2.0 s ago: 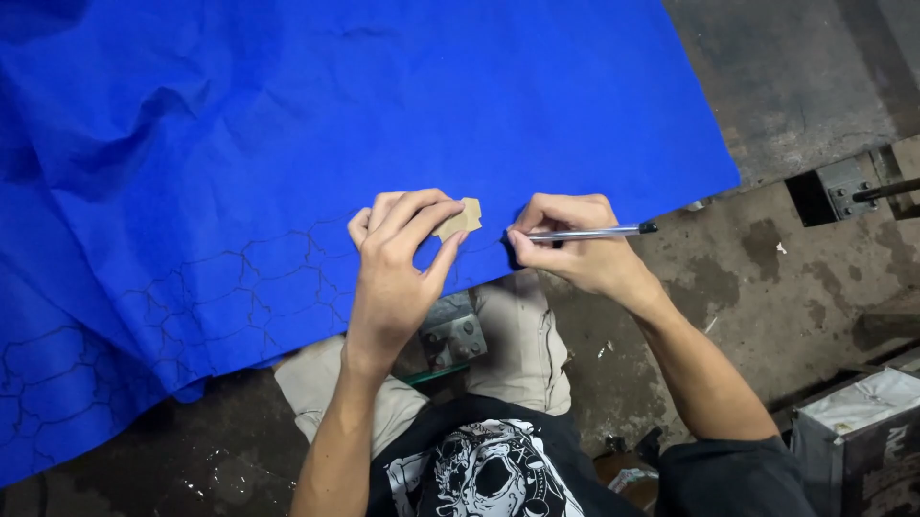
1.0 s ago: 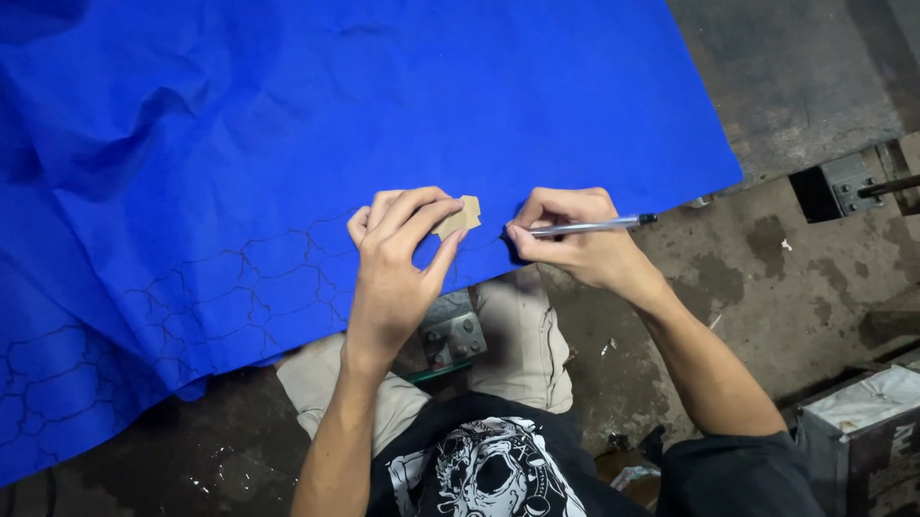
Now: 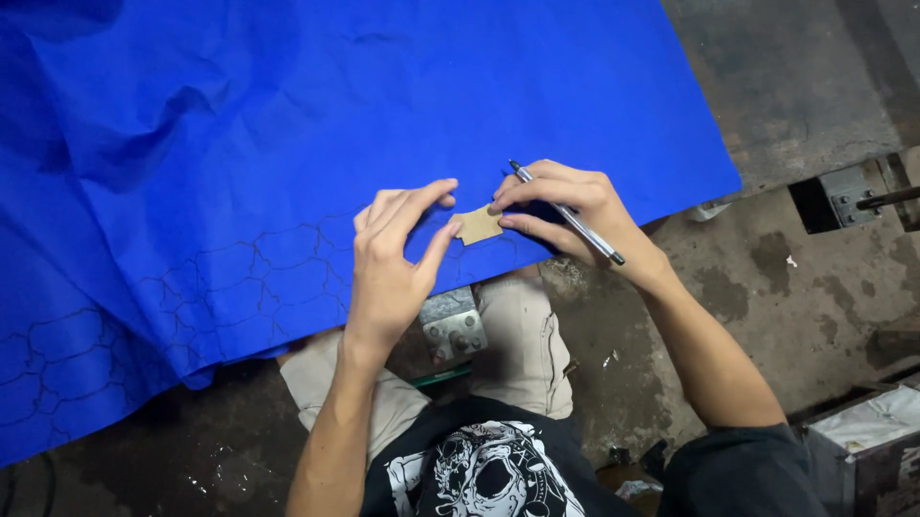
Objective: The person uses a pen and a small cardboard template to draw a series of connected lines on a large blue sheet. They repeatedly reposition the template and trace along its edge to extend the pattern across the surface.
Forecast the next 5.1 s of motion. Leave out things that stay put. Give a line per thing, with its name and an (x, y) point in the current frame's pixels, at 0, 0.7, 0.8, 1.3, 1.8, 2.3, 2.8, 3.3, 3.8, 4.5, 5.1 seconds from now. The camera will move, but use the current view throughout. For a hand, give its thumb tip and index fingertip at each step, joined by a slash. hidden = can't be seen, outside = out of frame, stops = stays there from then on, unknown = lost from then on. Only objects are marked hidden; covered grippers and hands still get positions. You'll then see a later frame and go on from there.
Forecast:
clear ballpoint pen with black end: (568, 214) (571, 213) (570, 213) (570, 213) (568, 212) (568, 213) (571, 212) (574, 212) (590, 191) (580, 206) (581, 206)
left hand: (458, 224)/(458, 184) (469, 231)/(461, 188) (469, 232)/(461, 189) (435, 207)/(439, 177) (474, 243)/(441, 169) (474, 243)/(444, 171) (476, 242)/(465, 195) (482, 235)/(477, 245) (492, 232)/(498, 223) (492, 233)/(504, 222) (492, 234)/(505, 220)
right hand: (498, 219)/(492, 207) (499, 224)/(497, 213) (497, 224)/(497, 214) (495, 225)/(496, 214) (492, 228)/(494, 214) (492, 226)/(496, 214) (496, 225)/(500, 213) (500, 225)/(501, 211) (536, 174)/(514, 178) (520, 229)/(522, 222) (519, 228)/(523, 225)

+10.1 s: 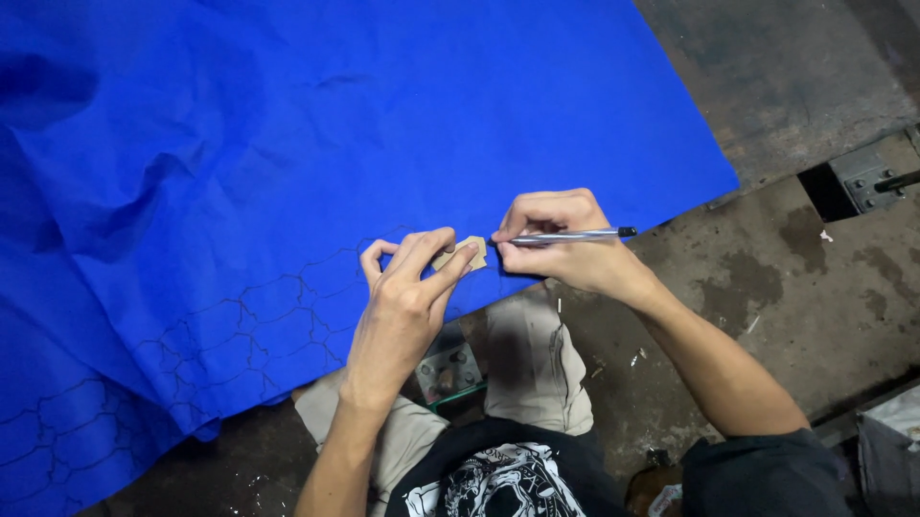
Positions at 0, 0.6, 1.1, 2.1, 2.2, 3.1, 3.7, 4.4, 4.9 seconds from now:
clear ballpoint pen with black end: (563, 237) (564, 240) (560, 248) (505, 261) (501, 261) (484, 270) (488, 271) (460, 237) (461, 232)
small cardboard template: (463, 254) (461, 256) (458, 258) (440, 262) stops
left hand: (468, 269)/(482, 251) (464, 270)/(478, 252) (461, 272)/(475, 255) (459, 262)/(465, 251) (458, 263)/(461, 252) stops
right hand: (493, 244)/(511, 249) (490, 247)/(515, 255) (487, 250)/(510, 256) (447, 280)/(444, 276) (444, 279)/(439, 276) (421, 286)/(426, 287) (425, 285)/(428, 288) (419, 278)/(413, 272) (426, 277)/(420, 270)

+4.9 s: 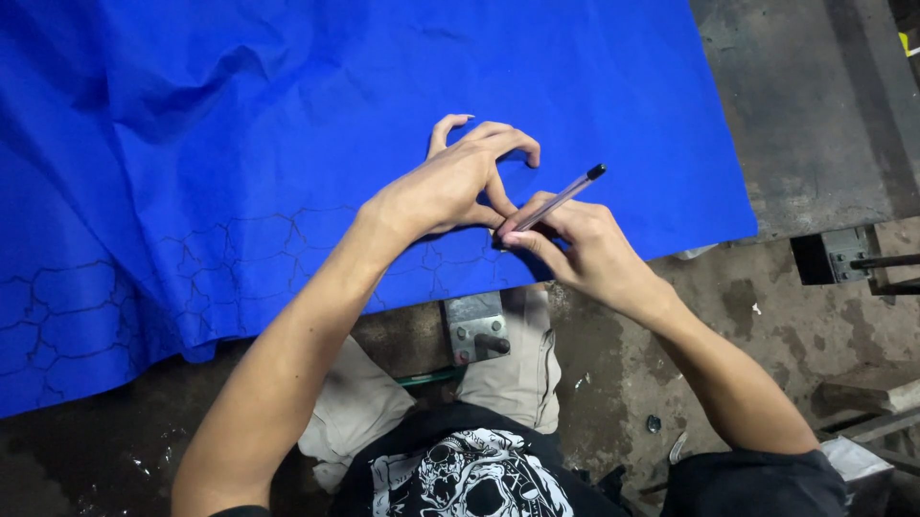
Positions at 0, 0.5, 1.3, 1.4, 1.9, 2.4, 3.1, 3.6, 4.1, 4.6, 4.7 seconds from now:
clear ballpoint pen with black end: (552, 204) (550, 201) (550, 204) (554, 203) (562, 214) (628, 230) (615, 202) (607, 197) (599, 179) (611, 218) (613, 221)
small cardboard template: (493, 231) (493, 231) (491, 231) (492, 232) (495, 233) (529, 234) stops
left hand: (507, 237)/(524, 232) (510, 239)/(525, 232) (511, 236)/(527, 229) (512, 237)/(527, 230) (510, 236)/(527, 230) (517, 233)/(508, 240) (518, 269)/(531, 244) (521, 239)/(494, 206) (515, 241)/(490, 242) (517, 241)/(505, 228) (519, 239)/(508, 239)
right hand: (505, 238)/(499, 231) (502, 240)/(501, 233) (506, 239)/(503, 233) (506, 241)/(501, 236) (508, 238)/(504, 235) (566, 210)/(560, 197) (551, 198)/(540, 194) (548, 194)/(536, 188) (531, 193)/(519, 190) (541, 229)/(541, 209) (543, 227)/(542, 210)

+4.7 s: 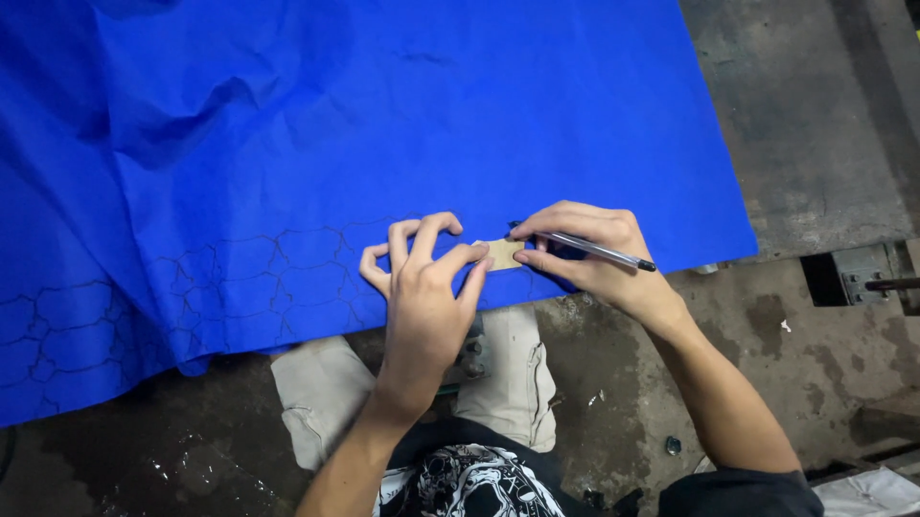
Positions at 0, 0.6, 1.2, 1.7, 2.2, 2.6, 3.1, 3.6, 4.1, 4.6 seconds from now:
clear ballpoint pen with black end: (584, 246) (584, 203) (514, 169) (513, 178) (506, 177) (505, 176) (507, 177) (507, 172) (510, 166) (508, 178)
left hand: (495, 261)/(483, 261) (504, 260)/(462, 244) (503, 256)/(462, 260) (498, 252)/(473, 263) stops
right hand: (514, 250)/(512, 234) (514, 211)/(499, 203) (476, 212)/(470, 209) (473, 227)/(470, 224) stops

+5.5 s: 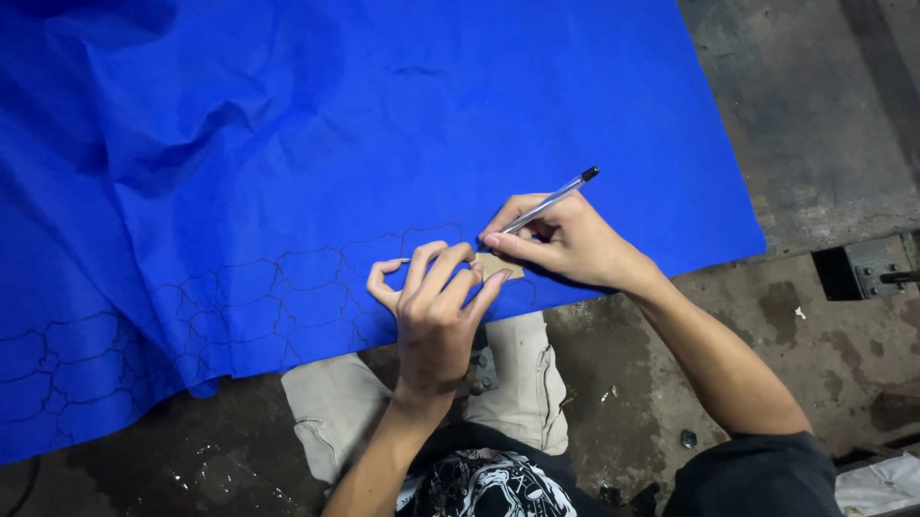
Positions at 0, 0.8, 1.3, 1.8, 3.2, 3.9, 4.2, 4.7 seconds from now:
clear ballpoint pen with black end: (539, 208) (543, 210) (562, 201) (562, 198) (574, 199) (584, 199) (585, 204) (629, 229)
left hand: (505, 266)/(485, 280) (507, 267)/(487, 279) (509, 268)/(487, 282) (510, 268)/(487, 285) (515, 273)/(489, 289) (517, 273)/(492, 290) (517, 273)/(489, 290) (466, 268)/(454, 267)
right hand: (487, 241)/(485, 243) (491, 245)/(492, 248) (509, 241)/(513, 245) (510, 239)/(516, 242) (522, 236)/(530, 237) (530, 238)/(537, 240) (526, 239)/(535, 242) (556, 243)/(558, 235)

